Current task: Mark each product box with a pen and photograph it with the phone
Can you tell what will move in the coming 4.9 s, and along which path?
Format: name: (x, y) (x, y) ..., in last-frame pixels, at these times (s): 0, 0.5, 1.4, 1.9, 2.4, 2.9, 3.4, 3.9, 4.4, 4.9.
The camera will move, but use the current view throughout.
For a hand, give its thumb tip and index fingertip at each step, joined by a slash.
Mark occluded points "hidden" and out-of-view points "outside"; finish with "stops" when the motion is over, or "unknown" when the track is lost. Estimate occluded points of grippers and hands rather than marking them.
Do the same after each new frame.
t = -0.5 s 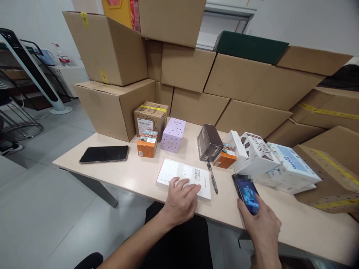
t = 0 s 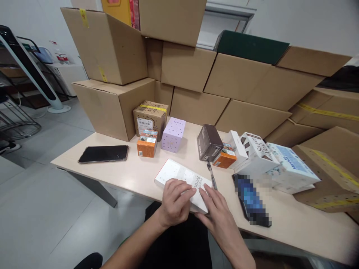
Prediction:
flat white box with printed lid: (184, 184) (208, 159) (207, 139) stops
purple patterned tea box: (173, 134) (173, 134) (174, 133) (176, 141) (178, 164) (182, 180) (197, 179) (197, 180) (200, 182) (201, 183)
black pen: (212, 176) (212, 174) (211, 171) (214, 175) (212, 175) (221, 170) (233, 186) (234, 190) (235, 191) (254, 185)
left hand: (185, 197)/(196, 190) (160, 170)/(157, 160) (179, 151)/(177, 138) (182, 157)/(180, 144) (185, 183)/(168, 161) (179, 209)/(199, 208) (195, 216)/(205, 202) (180, 192)/(184, 182) (185, 195)/(189, 185) (185, 197)/(192, 183)
right hand: (198, 208)/(198, 189) (226, 183)/(232, 176) (208, 178)/(211, 184) (212, 185)/(213, 192) (212, 182)/(214, 176) (223, 184)/(226, 177) (231, 186)/(234, 182) (233, 185)/(229, 183) (228, 185)/(228, 185) (240, 171)/(235, 168)

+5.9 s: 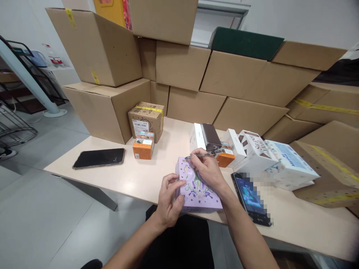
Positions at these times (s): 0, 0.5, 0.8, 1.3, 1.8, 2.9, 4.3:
rugged black phone: (251, 199) (251, 199) (251, 199) (251, 199) (251, 199) (216, 178) (197, 175)
purple patterned tea box: (198, 185) (198, 184) (199, 184) (199, 184) (198, 185) (194, 186) (188, 192)
black pen: (204, 155) (205, 155) (205, 155) (228, 179) hidden hidden hidden
left hand: (182, 197)/(186, 183) (182, 197)/(186, 183) (182, 197)/(186, 183) (181, 196)/(186, 183) (182, 197)/(186, 183) (182, 197)/(186, 183) (181, 185)/(182, 165)
right hand: (192, 155)/(191, 159) (192, 156)/(190, 160) (193, 154)/(193, 159) (218, 183)/(218, 187) (219, 180)/(222, 184) (210, 191)/(229, 171) (193, 185)/(209, 169)

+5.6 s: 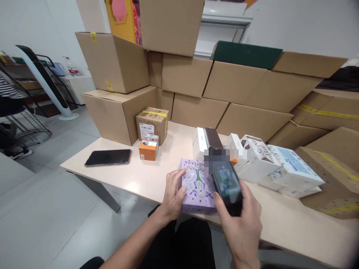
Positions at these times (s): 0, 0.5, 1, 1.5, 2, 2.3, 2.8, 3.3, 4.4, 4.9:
rugged black phone: (226, 182) (261, 210) (257, 202) (262, 208) stops
purple patterned tea box: (198, 186) (199, 185) (199, 184) (186, 182) (183, 151) (187, 142) stops
small orange and teal box: (149, 148) (149, 148) (149, 148) (149, 148) (149, 148) (149, 148) (151, 145) (156, 153) (193, 177) (196, 177)
left hand: (184, 187)/(185, 171) (184, 188)/(187, 175) (183, 188)/(188, 178) (169, 195)/(177, 180) (174, 162)/(175, 148) (177, 152)/(181, 138) (156, 153)/(147, 140) (158, 158)/(148, 143) (191, 195)/(178, 161) (191, 196)/(179, 161)
right hand: (217, 194)/(240, 178) (254, 214)/(272, 208) (249, 207)/(266, 206) (193, 201)/(199, 182) (191, 180)/(193, 172) (196, 185)/(195, 180) (196, 185)/(194, 181) (196, 186)/(194, 182) (193, 186)/(203, 173) (204, 183)/(207, 175)

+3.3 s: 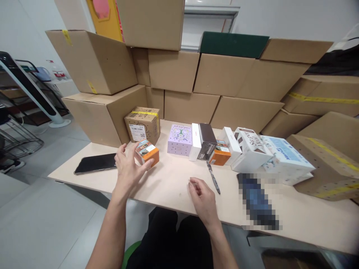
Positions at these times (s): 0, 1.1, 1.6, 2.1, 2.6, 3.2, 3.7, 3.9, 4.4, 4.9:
black pen: (214, 178) (214, 178) (214, 178) (214, 178) (214, 178) (214, 178) (214, 178) (214, 178) (209, 172) (209, 173)
small orange and teal box: (147, 155) (186, 176) (189, 176) (188, 176) (189, 176) (188, 176) (191, 175) (190, 175) stops
left hand: (151, 159)/(139, 144) (186, 194)/(170, 161) (186, 195)/(172, 161) (187, 196)/(172, 162) (187, 194)/(173, 162) (188, 195)/(175, 160) (189, 198)/(176, 162) (188, 196)/(173, 161) stops
right hand: (191, 184)/(189, 180) (187, 185)/(196, 171) (198, 181)/(201, 172) (187, 185)/(196, 173) (203, 181)/(199, 174) (191, 190)/(203, 172) (202, 182)/(205, 174) (204, 182)/(203, 175) (213, 180)/(212, 174) (213, 178)/(214, 183)

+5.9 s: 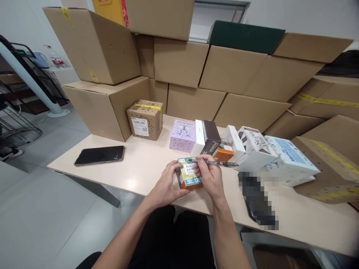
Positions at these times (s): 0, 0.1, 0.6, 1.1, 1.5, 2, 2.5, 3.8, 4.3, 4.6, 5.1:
rugged black phone: (257, 200) (257, 200) (257, 200) (257, 200) (257, 200) (257, 200) (257, 200) (203, 176) (196, 175) stops
black pen: (218, 163) (217, 162) (209, 161) (207, 162) (216, 163) (215, 178) (205, 175) stops
left hand: (188, 191)/(183, 166) (187, 192)/(183, 167) (188, 192)/(183, 168) (188, 192)/(183, 168) (188, 192)/(183, 167) (185, 184)/(183, 164) stops
right hand: (200, 157)/(196, 159) (199, 159)/(195, 162) (194, 161)/(192, 165) (194, 161)/(191, 165) (199, 159)/(196, 163) (222, 180)/(210, 167) (216, 177)/(210, 163) (197, 191)/(215, 174) (190, 189)/(208, 174) stops

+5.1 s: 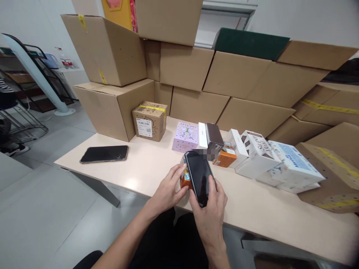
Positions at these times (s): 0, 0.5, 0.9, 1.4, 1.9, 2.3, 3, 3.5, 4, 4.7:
rugged black phone: (200, 177) (200, 177) (199, 177) (204, 178) (252, 199) (252, 195) (256, 198) stops
small orange and teal box: (186, 175) (186, 175) (186, 176) (188, 173) (193, 172) (195, 172) (184, 168) (189, 121) (189, 128) (189, 128)
small brown carton with yellow tape: (150, 121) (150, 121) (150, 121) (150, 121) (150, 121) (150, 121) (150, 121) (150, 121) (152, 121) (142, 135)
left hand: (186, 186)/(187, 164) (186, 186)/(188, 164) (186, 187)/(187, 164) (186, 187)/(186, 165) (187, 187)/(191, 171) (196, 188)/(198, 171) (192, 180)/(187, 172) (197, 129)/(192, 121) (165, 110)/(158, 106) (148, 144)/(130, 125)
right hand: (192, 190)/(209, 175) (192, 190)/(210, 175) (191, 191)/(210, 175) (198, 192)/(217, 177) (244, 205)/(266, 199) (243, 200)/(261, 197) (238, 196)/(241, 191) (237, 197)/(239, 192) stops

